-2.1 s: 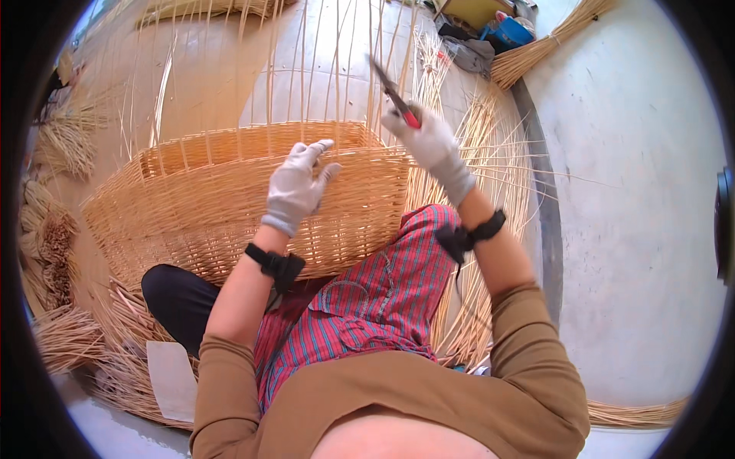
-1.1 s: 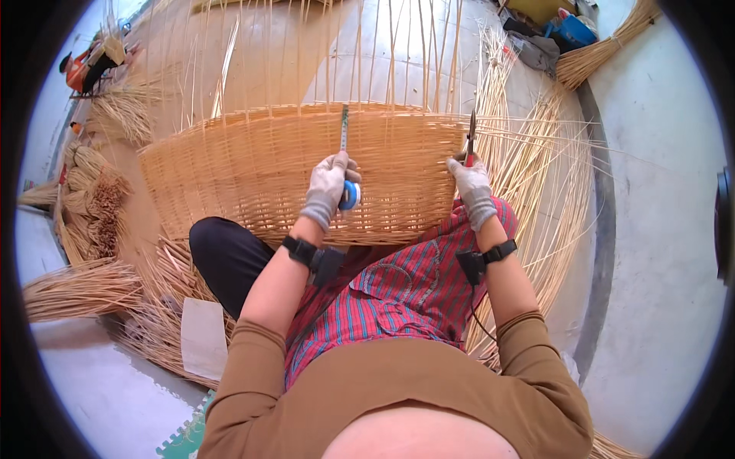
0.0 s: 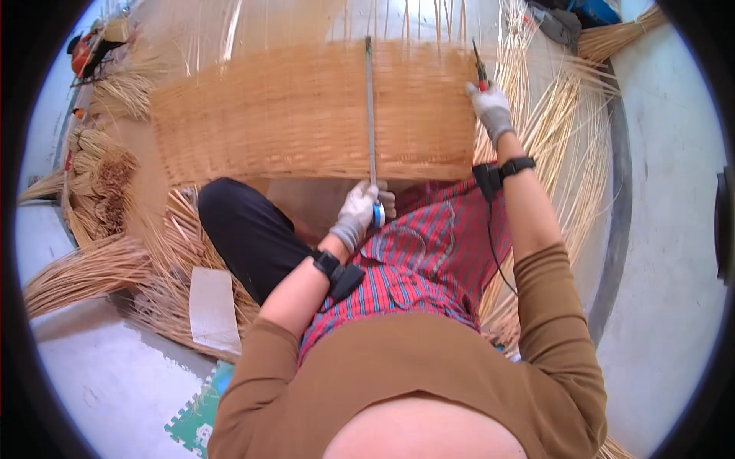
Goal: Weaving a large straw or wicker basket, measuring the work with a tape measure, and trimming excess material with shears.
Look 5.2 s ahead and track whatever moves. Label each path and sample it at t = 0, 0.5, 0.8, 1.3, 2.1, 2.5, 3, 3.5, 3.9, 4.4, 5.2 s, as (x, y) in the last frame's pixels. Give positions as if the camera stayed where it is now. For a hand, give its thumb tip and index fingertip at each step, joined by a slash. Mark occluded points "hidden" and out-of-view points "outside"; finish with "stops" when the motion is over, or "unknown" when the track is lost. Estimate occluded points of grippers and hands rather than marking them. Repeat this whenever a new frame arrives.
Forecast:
large wicker basket: (316, 112) (312, 117) (315, 117) (311, 134) (315, 133) (303, 139) (306, 140) (308, 139) (313, 135) (313, 133) (336, 125)
red-handled pruning shears: (481, 71) (480, 73) (484, 76) (486, 109) (362, 121) (378, 91) (363, 79) (400, 75) (398, 75) (428, 68) (404, 150)
blue tape measure: (378, 213) (346, 217) (349, 218) (345, 219) hidden hidden hidden hidden hidden hidden hidden
left hand: (372, 183)/(379, 186) (342, 187)/(347, 190) (345, 187)/(349, 190) (343, 181)/(351, 190) (290, 103)/(285, 103) (320, 106)/(310, 87) (330, 114)/(320, 91) (358, 97)/(352, 95) (356, 94)/(351, 93) (389, 93)/(377, 94) (425, 158)/(404, 116)
right hand: (463, 83)/(478, 85) (464, 86)/(479, 88) (467, 87)/(480, 90) (468, 118)/(482, 119) (365, 145)/(389, 103) (383, 116)/(389, 84) (389, 91)/(382, 66) (426, 88)/(415, 64) (429, 87)/(410, 62) (464, 66)/(431, 54) (402, 183)/(399, 176)

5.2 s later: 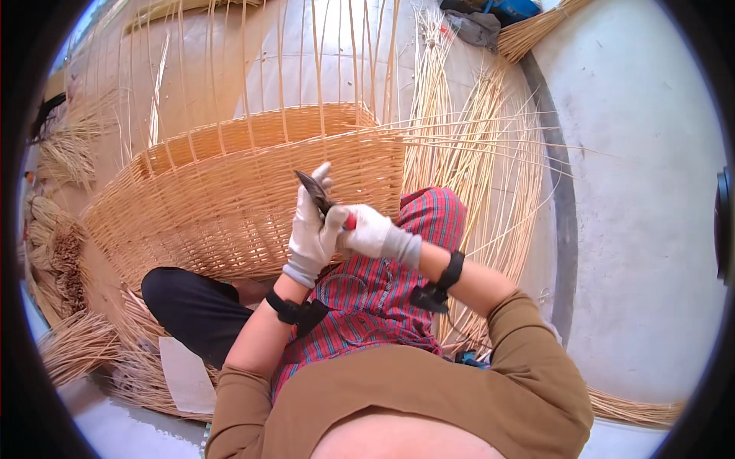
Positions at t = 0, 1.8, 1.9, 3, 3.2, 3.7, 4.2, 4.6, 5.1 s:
large wicker basket: (253, 195) (246, 178) (245, 176) (242, 186) (236, 193) stops
red-handled pruning shears: (324, 203) (387, 145) (386, 143) (385, 163) (385, 185) (371, 218) (345, 169) (380, 90) (359, 124)
left hand: (343, 211)/(318, 170) (348, 239)/(357, 243) (350, 237)/(358, 239) (348, 239)/(356, 247) (343, 183)/(340, 176) (350, 137)/(347, 135) (289, 149)/(298, 162) (408, 134)/(404, 131) (433, 136)/(414, 121)
right hand: (328, 236)/(324, 229) (370, 155)/(384, 139) (371, 154)/(385, 138) (371, 172)/(386, 154) (373, 199)/(388, 179) (362, 242)/(393, 213) (344, 198)/(373, 162) (410, 89)/(398, 65) (381, 104)/(372, 100)

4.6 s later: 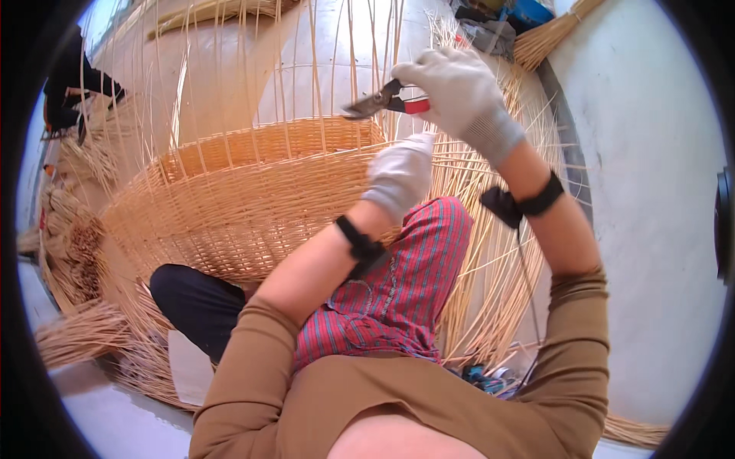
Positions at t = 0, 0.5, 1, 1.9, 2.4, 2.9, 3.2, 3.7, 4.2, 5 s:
red-handled pruning shears: (386, 101) (370, 133) (418, 124) (419, 139) (502, 207) hidden hidden hidden hidden hidden
blue tape measure: hidden hidden hidden hidden hidden hidden (165, 353) (244, 431) hidden hidden
white tape measure with yellow label: hidden hidden hidden hidden hidden hidden hidden hidden (225, 274) (400, 190)
bunch of wicker offcuts: hidden hidden (427, 162) (417, 161) (301, 231) (190, 308) (150, 340) hidden hidden hidden
left hand: (418, 145)/(416, 142) (446, 147)/(428, 132) (477, 154)/(476, 152) (467, 163)/(466, 158) (407, 186)/(406, 157) (332, 197)/(332, 187) (139, 322)/(149, 323) (215, 410)/(222, 421) (211, 276)/(200, 264) (102, 223)/(104, 223)
right hand: (416, 100)/(404, 76) (392, 115)/(383, 110) (439, 104)/(425, 99) (446, 130)/(435, 119) (478, 207)/(485, 189) (447, 258)/(456, 253) (502, 207)/(506, 201) (348, 203)/(343, 188) (217, 285)/(220, 237) (414, 178)/(423, 178)

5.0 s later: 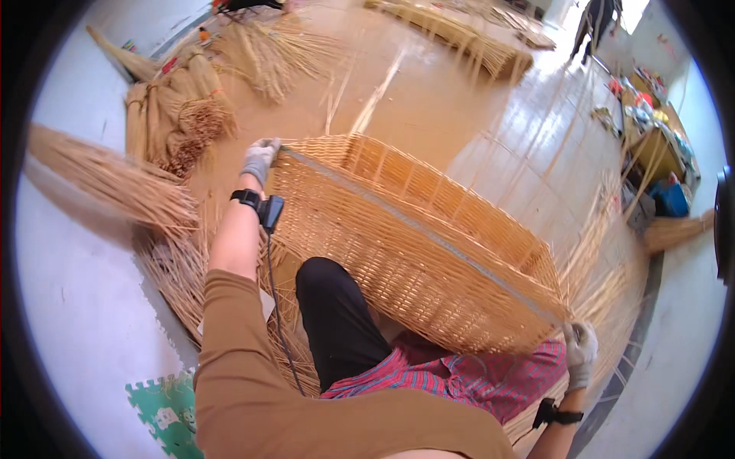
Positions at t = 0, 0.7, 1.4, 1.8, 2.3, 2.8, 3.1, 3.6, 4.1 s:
large wicker basket: (413, 243) (413, 243) (413, 243) (413, 243) (413, 243) (413, 243) (410, 230) (420, 226) (412, 247)
white tape measure with yellow label: (574, 334) (572, 306) (572, 295) (488, 339) (468, 351) (449, 354) (438, 356) hidden hidden
left hand: (253, 142)/(253, 143) (259, 125)/(260, 132) (253, 139)/(244, 145) (252, 153)/(247, 152) (550, 375)/(549, 366) (577, 381)/(588, 373) (541, 307)/(552, 287) (569, 250)/(574, 223) (533, 341)/(551, 308)
right hand: (562, 317)/(565, 320) (576, 306)/(578, 306) (578, 301)/(581, 302) (485, 339)/(486, 336) (458, 355)/(460, 351) (442, 366)/(445, 352) (437, 367)/(434, 361) (521, 358)/(520, 353) (486, 355)/(469, 342)

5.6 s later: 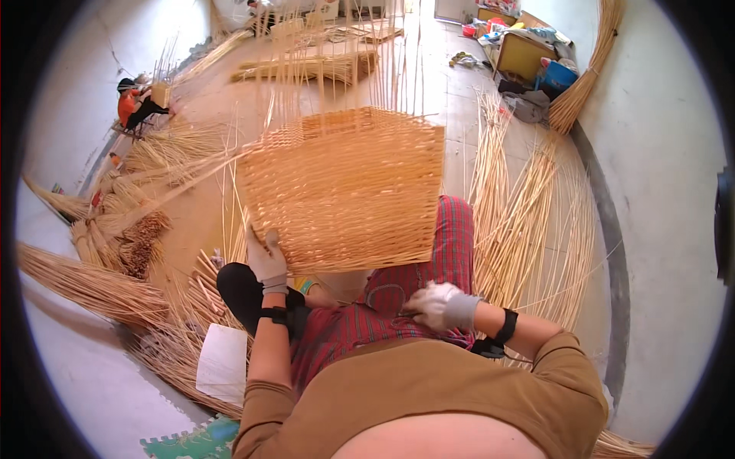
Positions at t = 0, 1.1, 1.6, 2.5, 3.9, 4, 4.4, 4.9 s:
large wicker basket: (345, 193) (345, 183) (354, 194) (340, 200) (349, 197) (350, 198) (357, 196) (364, 197)
long wicker weaving strand: hidden (387, 161) (380, 152) (223, 270) (350, 206) (369, 201) (339, 189) (338, 163)
left hand: (271, 233)/(253, 221) (383, 170)/(376, 152) (356, 162)/(354, 158) (262, 228)/(258, 228) (288, 210)/(274, 199) (286, 221)/(272, 215) (318, 200)/(316, 200) (336, 187)/(331, 203)
right hand: (412, 314)/(404, 296) (394, 166)/(404, 150) (392, 180)/(403, 156) (344, 266)/(333, 255) (383, 197)/(377, 187) (389, 209)/(382, 205) (344, 206)/(349, 185) (347, 135)/(352, 116)

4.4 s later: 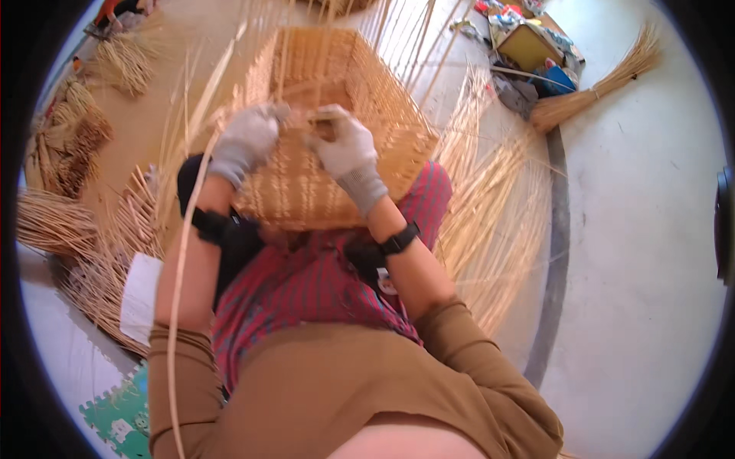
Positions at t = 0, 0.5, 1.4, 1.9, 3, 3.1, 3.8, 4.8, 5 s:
large wicker basket: (327, 129) (336, 132) (322, 126) (324, 121) (324, 121) (324, 121) (318, 125) (323, 120) (328, 113)
long wicker weaving strand: (308, 115) (319, 84) (370, 85) stops
long wicker weaving strand: (176, 298) (176, 298) (176, 298) (188, 159) (212, 247) (225, 231) (231, 59) (470, 150) (486, 146)
left hand: (280, 122)/(277, 122) (309, 112)/(295, 129) (343, 158)/(364, 128) (212, 151)/(206, 138) (220, 176)/(216, 165) (222, 177)/(219, 167) (282, 167)/(274, 114) (390, 144)/(402, 127) (387, 143)/(397, 128)
right hand: (311, 136)/(323, 114) (347, 54)/(361, 34) (470, 159)/(474, 146) (204, 207)/(183, 187) (239, 232)/(223, 221) (231, 216)/(212, 206) (290, 21)/outside (441, 148)/(446, 142) (435, 142)/(440, 142)

